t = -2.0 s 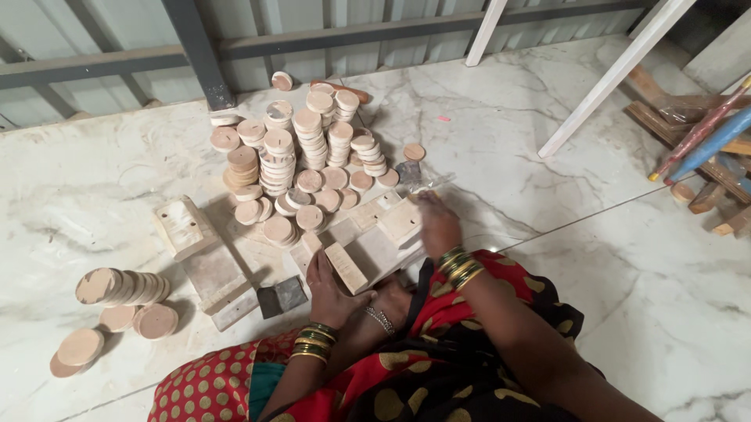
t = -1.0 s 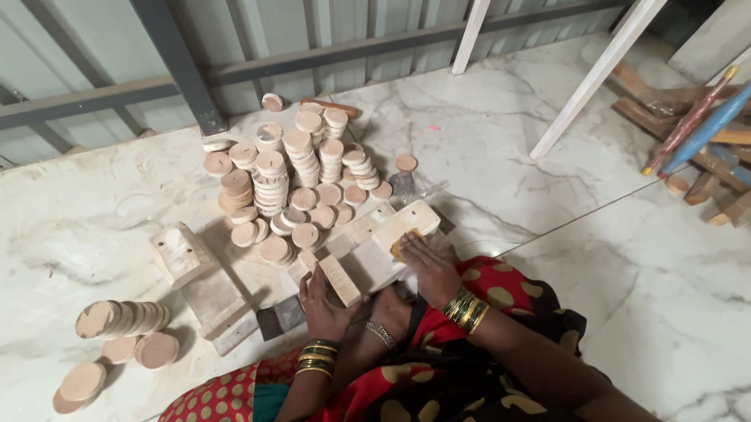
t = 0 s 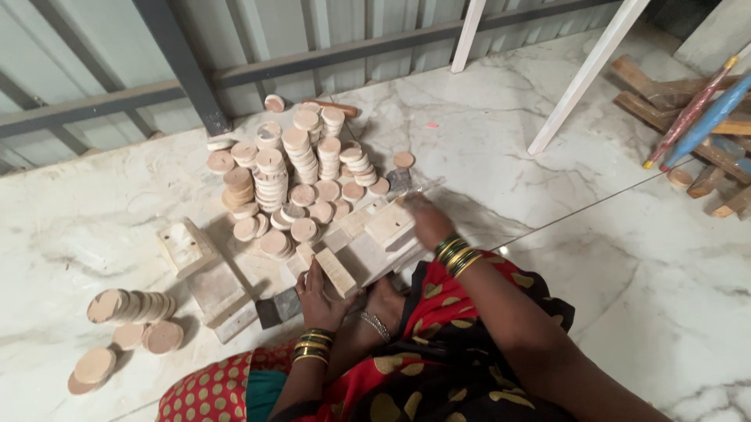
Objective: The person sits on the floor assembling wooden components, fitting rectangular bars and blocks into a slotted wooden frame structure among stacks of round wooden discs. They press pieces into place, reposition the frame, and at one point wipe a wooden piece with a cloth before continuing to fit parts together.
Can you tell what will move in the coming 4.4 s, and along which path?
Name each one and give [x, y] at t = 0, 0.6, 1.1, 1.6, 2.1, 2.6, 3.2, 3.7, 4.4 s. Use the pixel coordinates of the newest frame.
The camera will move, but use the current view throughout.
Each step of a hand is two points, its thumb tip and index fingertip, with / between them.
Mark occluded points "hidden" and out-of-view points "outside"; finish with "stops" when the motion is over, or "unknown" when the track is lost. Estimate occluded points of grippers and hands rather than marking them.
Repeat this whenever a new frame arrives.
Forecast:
grey and yellow sandpaper piece: [406, 200] [397, 223] [418, 206] [434, 208] [449, 210] [447, 212] [446, 214] [447, 221] [458, 216]
left hand: [360, 293]/[314, 255] [362, 295]/[316, 256] [361, 296]/[316, 257] [362, 296]/[316, 257] [357, 279]/[329, 266] [340, 277]/[319, 258] [346, 284]/[311, 253] [350, 273]/[328, 254] [364, 279]/[340, 260]
right hand: [412, 227]/[392, 209] [416, 239]/[394, 220] [424, 234]/[410, 215] [443, 223]/[435, 205] [454, 213]/[452, 208] [452, 214]/[447, 208] [453, 215]/[449, 211] [453, 217]/[450, 211] [461, 214]/[461, 207]

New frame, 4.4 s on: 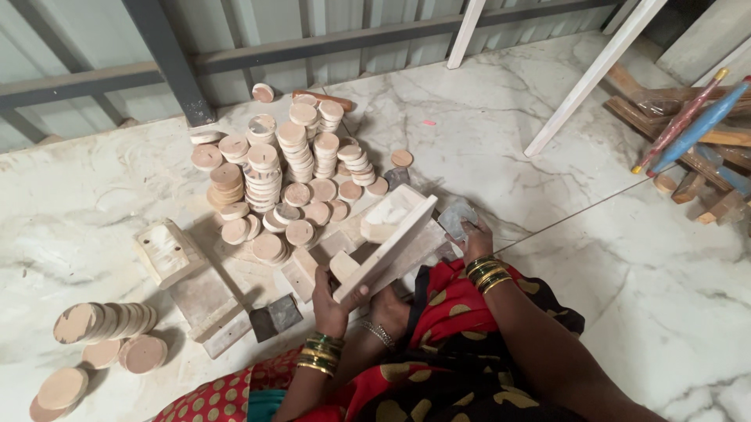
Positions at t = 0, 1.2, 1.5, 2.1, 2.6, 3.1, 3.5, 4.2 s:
pale wooden frame with two blocks: [380, 244] [382, 247] [387, 244] [393, 252] stops
grey and yellow sandpaper piece: [458, 218] [420, 209] [370, 275] [432, 198] [402, 208] [403, 206] [413, 200] [433, 189]
left hand: [368, 286]/[341, 265] [372, 297]/[343, 260] [371, 297]/[342, 260] [380, 306]/[352, 264] stops
right hand: [462, 216]/[461, 209] [433, 230]/[415, 213] [400, 278]/[383, 263] [434, 219]/[435, 216] [420, 221]/[418, 213] [422, 220]/[418, 208] [425, 218]/[422, 205] [429, 201]/[426, 193]

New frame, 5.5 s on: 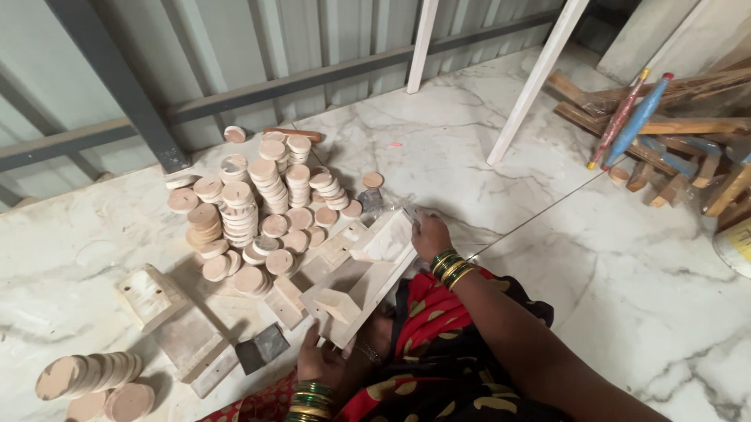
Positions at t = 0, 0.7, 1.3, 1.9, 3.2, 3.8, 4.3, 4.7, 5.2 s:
pale wooden frame with two blocks: [364, 274] [358, 260] [369, 270] [358, 266] stops
grey and yellow sandpaper piece: [413, 212] [426, 228] [428, 229] [411, 217] [485, 141] [407, 221] [404, 220] [405, 224] [414, 218]
left hand: [314, 321]/[325, 317] [308, 308]/[293, 290] [349, 322]/[294, 286] [348, 312]/[303, 295] [352, 315]/[312, 299] stops
right hand: [413, 219]/[415, 208] [423, 230]/[414, 214] [431, 234]/[428, 221] [417, 228]/[410, 217] [488, 151]/[489, 139] [425, 236]/[401, 221] [423, 233]/[399, 222] [428, 237]/[405, 223] [424, 230]/[405, 218]

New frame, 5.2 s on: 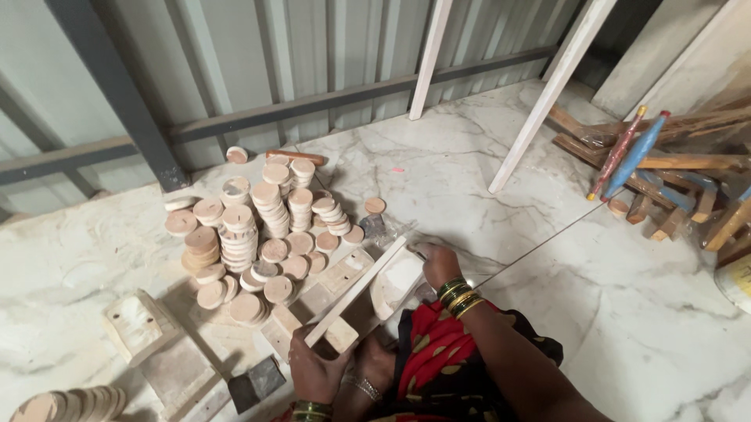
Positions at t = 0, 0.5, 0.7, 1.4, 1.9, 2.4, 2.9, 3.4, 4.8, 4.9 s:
grey and yellow sandpaper piece: [417, 247] [412, 246] [408, 248] [402, 263] [413, 267] [410, 250] [423, 239] [408, 232] [392, 241] [391, 241]
right hand: [427, 260]/[408, 246] [426, 262]/[409, 249] [422, 258]/[405, 242] [420, 272]/[401, 256] [423, 280]/[412, 261] [418, 279]/[402, 254] [435, 254]/[419, 232] [419, 249]/[401, 229] [406, 264]/[379, 246] [401, 265]/[377, 246]

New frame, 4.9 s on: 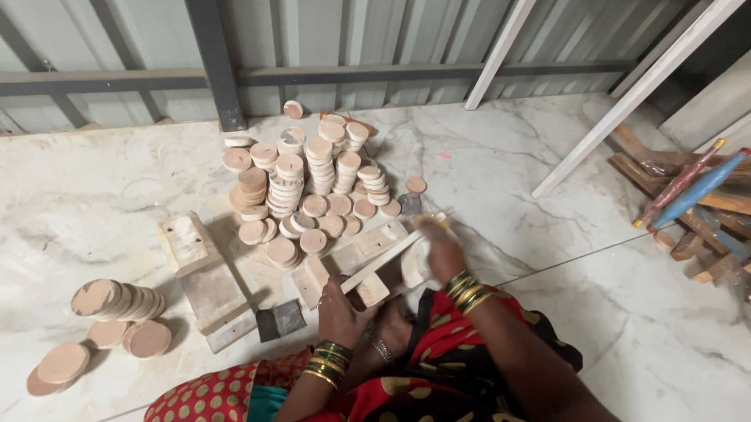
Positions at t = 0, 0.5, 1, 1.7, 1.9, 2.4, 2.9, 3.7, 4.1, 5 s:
pale wooden frame with two blocks: [390, 266] [395, 260] [391, 261] [394, 261] [399, 249] [393, 256] [391, 260] [384, 246] [402, 230] [414, 227]
grey and yellow sandpaper piece: [431, 220] [439, 210] [403, 225] [438, 210] [375, 253] [460, 221] [460, 246] [433, 256] [440, 248] [442, 243]
left hand: [378, 303]/[340, 277] [379, 301]/[336, 279] [376, 304]/[334, 282] [379, 301]/[336, 278] [377, 305]/[341, 279] [376, 301]/[335, 280] [356, 313]/[326, 275] [368, 244]/[348, 247] [399, 220]/[400, 163] [408, 163]/[401, 151]
right hand: [435, 246]/[415, 222] [452, 229]/[431, 207] [426, 251]/[397, 229] [450, 228]/[429, 206] [388, 273]/[372, 261] [466, 223]/[461, 207] [463, 246]/[460, 240] [436, 244]/[431, 235] [429, 251]/[427, 242] [450, 239]/[453, 227]

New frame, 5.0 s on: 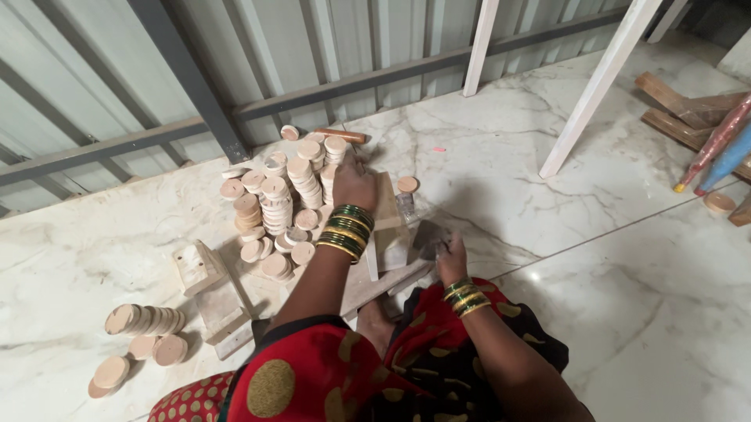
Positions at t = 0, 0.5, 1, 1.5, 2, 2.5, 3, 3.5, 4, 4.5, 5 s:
pale wooden frame with two blocks: [386, 229] [391, 222] [392, 224] [394, 222] [400, 221] [397, 222] [396, 219] [399, 224] stops
grey and yellow sandpaper piece: [429, 239] [415, 218] hidden hidden hidden hidden hidden hidden hidden hidden hidden
left hand: [369, 167]/[363, 157] [377, 173]/[378, 163] [383, 177]/[373, 168] [384, 179]/[376, 167] [391, 174]/[378, 162] [389, 175]/[375, 164] [389, 175]/[375, 162] [392, 177]/[379, 164] stops
right hand: [436, 235]/[440, 222] [418, 241]/[399, 225] [413, 242]/[402, 222] [412, 247]/[394, 231] [412, 237]/[406, 221] [398, 247]/[392, 236] [395, 251]/[393, 240] [413, 233]/[409, 204] [389, 239]/[385, 220] [386, 230]/[392, 203] [413, 215]/[419, 202]

